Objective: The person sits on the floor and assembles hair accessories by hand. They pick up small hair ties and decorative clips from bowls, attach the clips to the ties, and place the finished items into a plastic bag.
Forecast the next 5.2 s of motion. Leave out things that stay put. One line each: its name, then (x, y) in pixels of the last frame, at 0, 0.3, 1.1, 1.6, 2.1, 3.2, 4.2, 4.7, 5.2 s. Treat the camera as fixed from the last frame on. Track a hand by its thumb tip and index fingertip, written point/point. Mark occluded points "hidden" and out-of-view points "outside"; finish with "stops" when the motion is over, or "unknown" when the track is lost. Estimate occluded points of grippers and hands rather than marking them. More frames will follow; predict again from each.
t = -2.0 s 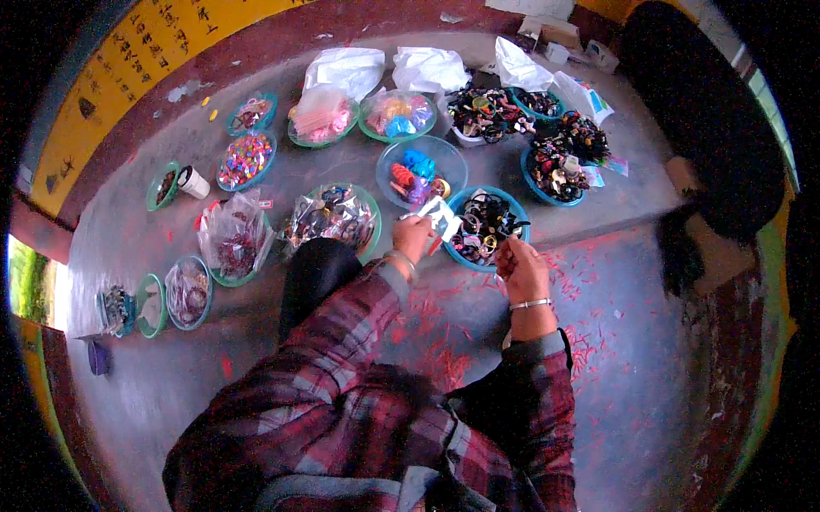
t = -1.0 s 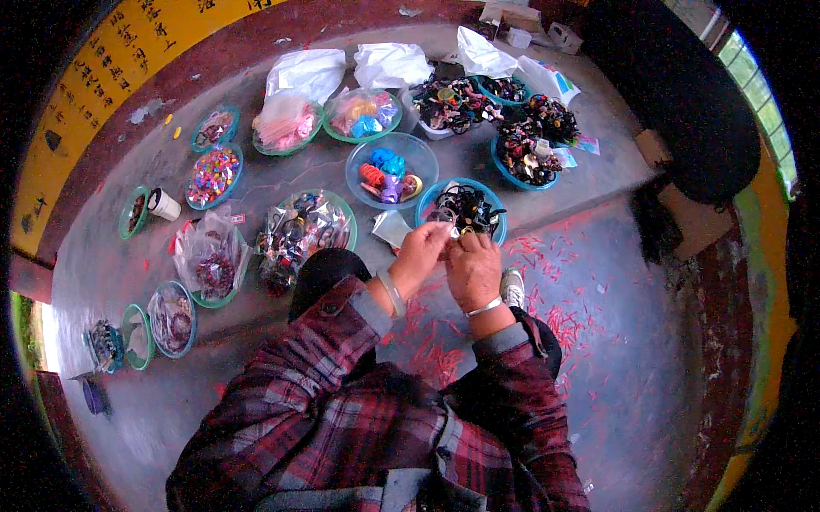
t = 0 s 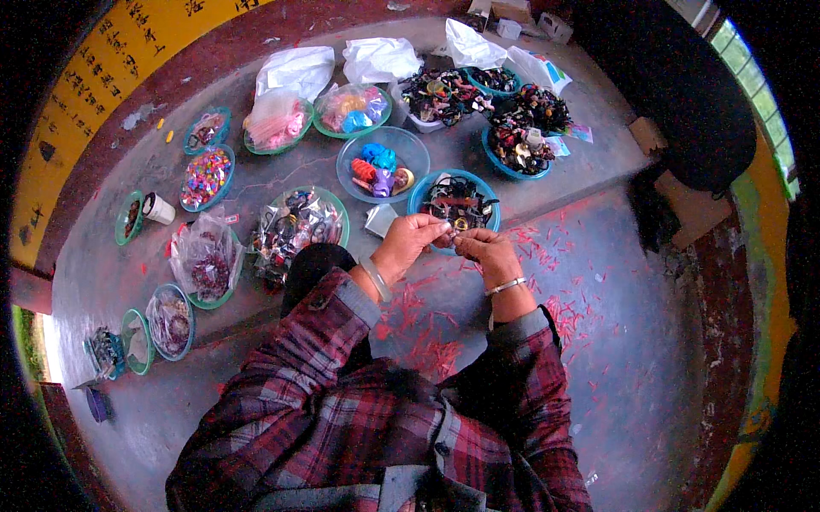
small clear plastic bag with red strip: (455, 220) (455, 219) (454, 223) (457, 224) (455, 225) (439, 233) (450, 226) stops
left hand: (445, 226)/(449, 230) (448, 230)/(452, 232) (446, 233)/(449, 235) (449, 237)/(453, 237) (448, 233)/(451, 234) (460, 261)/(453, 236) (441, 225)/(445, 227) (447, 229)/(451, 225) (450, 236)/(455, 211)

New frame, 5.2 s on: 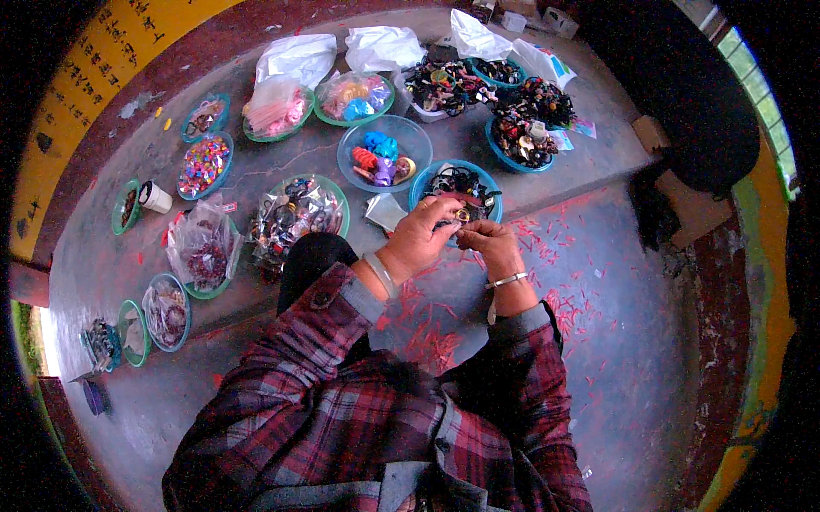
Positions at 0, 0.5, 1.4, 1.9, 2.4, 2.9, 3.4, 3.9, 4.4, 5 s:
small clear plastic bag with red strip: (456, 221) (454, 220) (452, 217) (451, 223) (455, 218) (429, 170) (434, 170) (436, 173) (437, 176) (445, 183)
thin brown and beige hair ties: hidden hidden hidden hidden hidden hidden (463, 222) (475, 193) (509, 171) (500, 185)
left hand: (454, 227)/(459, 202) (448, 223)/(447, 213) (449, 224)/(452, 223) (448, 237)/(455, 228) (447, 228)/(457, 220) (422, 182)/(424, 179) (429, 181)/(428, 178) (426, 180)/(426, 178) (426, 183)/(425, 180) (437, 191)/(437, 187)
right hand: (460, 231)/(460, 231) (457, 235)/(458, 233) (458, 234)/(461, 227) (459, 240)/(455, 217) (465, 232)/(459, 220) (474, 206)/(476, 204) (461, 224)/(462, 221) (483, 189)/(478, 189) (508, 177)/(510, 172) (502, 189)/(507, 180)

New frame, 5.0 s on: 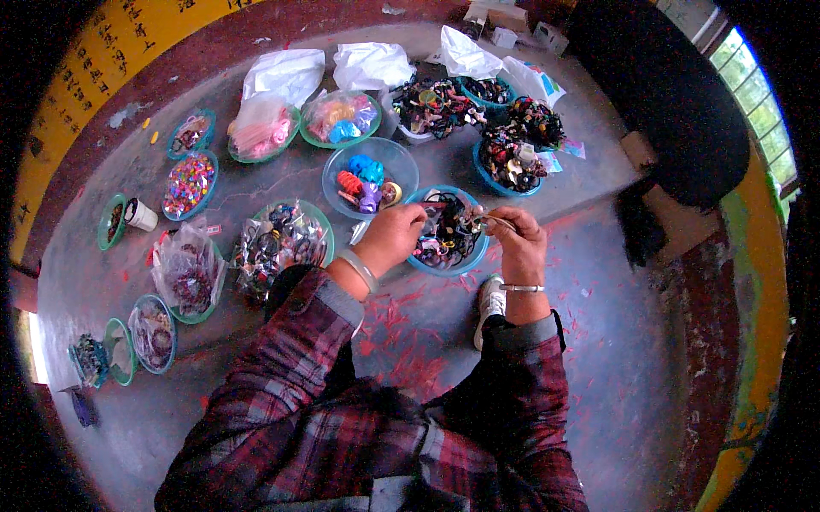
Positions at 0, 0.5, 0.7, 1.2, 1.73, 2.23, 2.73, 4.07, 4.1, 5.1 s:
small clear plastic bag with red strip: (432, 215) (443, 243) stops
thin brown and beige hair ties: (488, 219) (474, 236) (470, 241) (465, 249) (468, 242) (468, 241) (465, 246) (468, 240) (467, 240) (455, 243)
left hand: (424, 224)/(424, 219) (432, 248)/(441, 240) (433, 253)/(447, 244) (434, 257)/(452, 248) (438, 252)/(450, 244) (437, 253)/(452, 249) (438, 257)/(451, 254) (446, 245)/(455, 231) (446, 245)/(454, 231) (438, 247)/(454, 234)
right hand: (491, 223)/(495, 214) (477, 237)/(475, 230) (474, 243)/(472, 236) (467, 252)/(461, 242) (472, 245)/(471, 237) (476, 245)/(474, 241) (472, 249)/(465, 242) (461, 247)/(459, 239) (461, 247)/(460, 239) (450, 245)/(449, 234)

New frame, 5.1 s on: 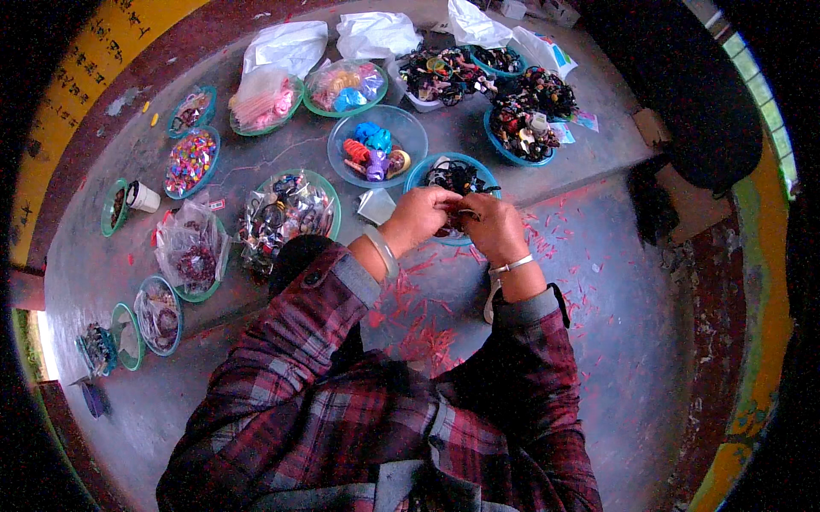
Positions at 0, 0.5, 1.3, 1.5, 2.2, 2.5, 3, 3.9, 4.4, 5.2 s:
thin brown and beige hair ties: (466, 211) (461, 209) (458, 205) (463, 202) (446, 195) (445, 191) (442, 190) (446, 192) (461, 182) (478, 214)
left hand: (448, 215)/(464, 202) (455, 209)/(462, 202) (453, 201)/(464, 201) (456, 199)/(466, 200) (447, 198)/(452, 196) (454, 199)/(457, 196) (446, 196)/(451, 192) (454, 203)/(458, 200) (460, 202)/(465, 189) (464, 229)/(474, 213)
right hand: (461, 213)/(460, 202) (453, 220)/(460, 195) (455, 222)/(459, 190) (461, 219)/(466, 189) (467, 219)/(465, 183) (472, 217)/(466, 184) (465, 212)/(463, 196) (465, 211)/(461, 197) (481, 202)/(484, 181) (472, 220)/(472, 202)

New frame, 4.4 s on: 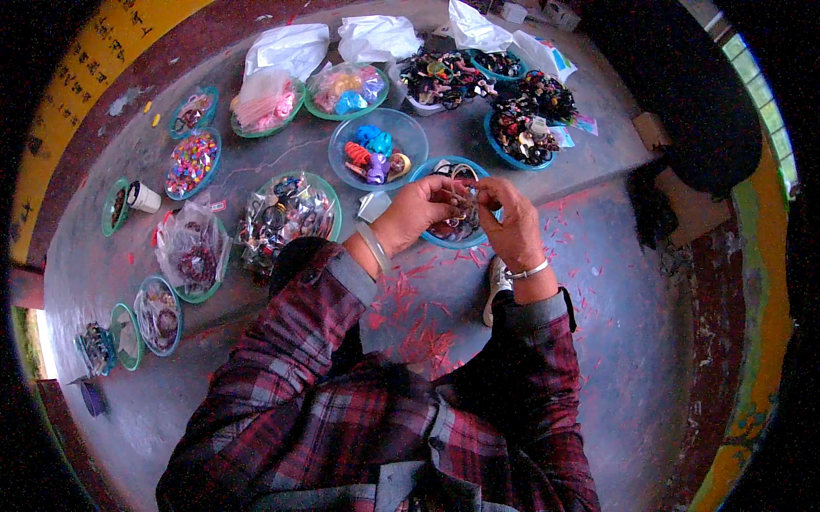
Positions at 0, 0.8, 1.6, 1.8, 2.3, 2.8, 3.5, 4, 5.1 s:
thin brown and beige hair ties: (461, 186) (477, 217) (468, 216) (467, 216) (462, 218) (457, 215) (450, 210) (446, 215) (459, 220)
left hand: (460, 206)/(465, 193) (463, 233)/(474, 216) (462, 226)/(471, 208) (464, 224)/(472, 209) (461, 206)/(463, 208) (463, 207)/(462, 206) (441, 183)/(452, 190) (448, 188)/(457, 199) (460, 210)/(468, 207)
right hand: (481, 206)/(484, 185) (471, 224)/(472, 205) (482, 210)/(484, 202) (480, 211)/(482, 202) (478, 212)/(480, 205) (475, 216)/(475, 206) (470, 211)/(473, 188) (457, 219)/(457, 199) (471, 206)/(472, 202)

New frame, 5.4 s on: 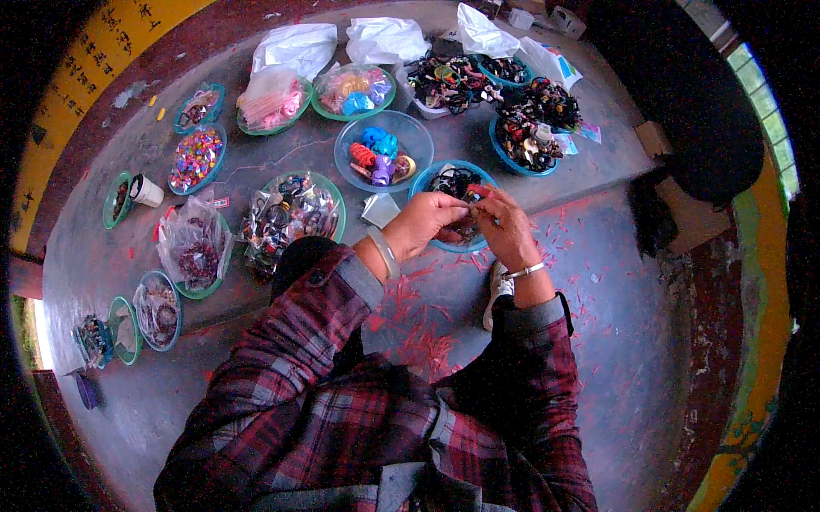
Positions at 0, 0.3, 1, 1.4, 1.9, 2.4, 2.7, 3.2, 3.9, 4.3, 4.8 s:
small clear plastic bag with red strip: (465, 216) (463, 210) (468, 206) (479, 196) (481, 191) (467, 203) (457, 198) (457, 191) (456, 194) (465, 206) (465, 211)
thin brown and beige hair ties: (463, 224) (460, 215) (464, 209) (476, 198) (479, 195) (465, 203) (454, 196) (453, 190) (450, 193) (461, 214) (461, 217)
left hand: (464, 210)/(473, 212) (454, 192)/(464, 195) (457, 190)/(464, 194) (459, 206)/(463, 204) (458, 198)/(466, 200) (452, 188)/(465, 190) (440, 178)/(455, 184) (433, 172)/(449, 175) (433, 174)/(448, 176) (455, 189)/(468, 193) (454, 190)/(468, 193)
right hand: (476, 211)/(476, 208) (485, 196)/(489, 189) (493, 195)/(486, 195) (499, 193)/(491, 193) (503, 192)/(495, 195) (484, 198)/(480, 198) (481, 197)/(478, 196) (476, 200)/(474, 198) (468, 212)/(469, 203) (486, 199)/(483, 195) (487, 198)/(484, 196)

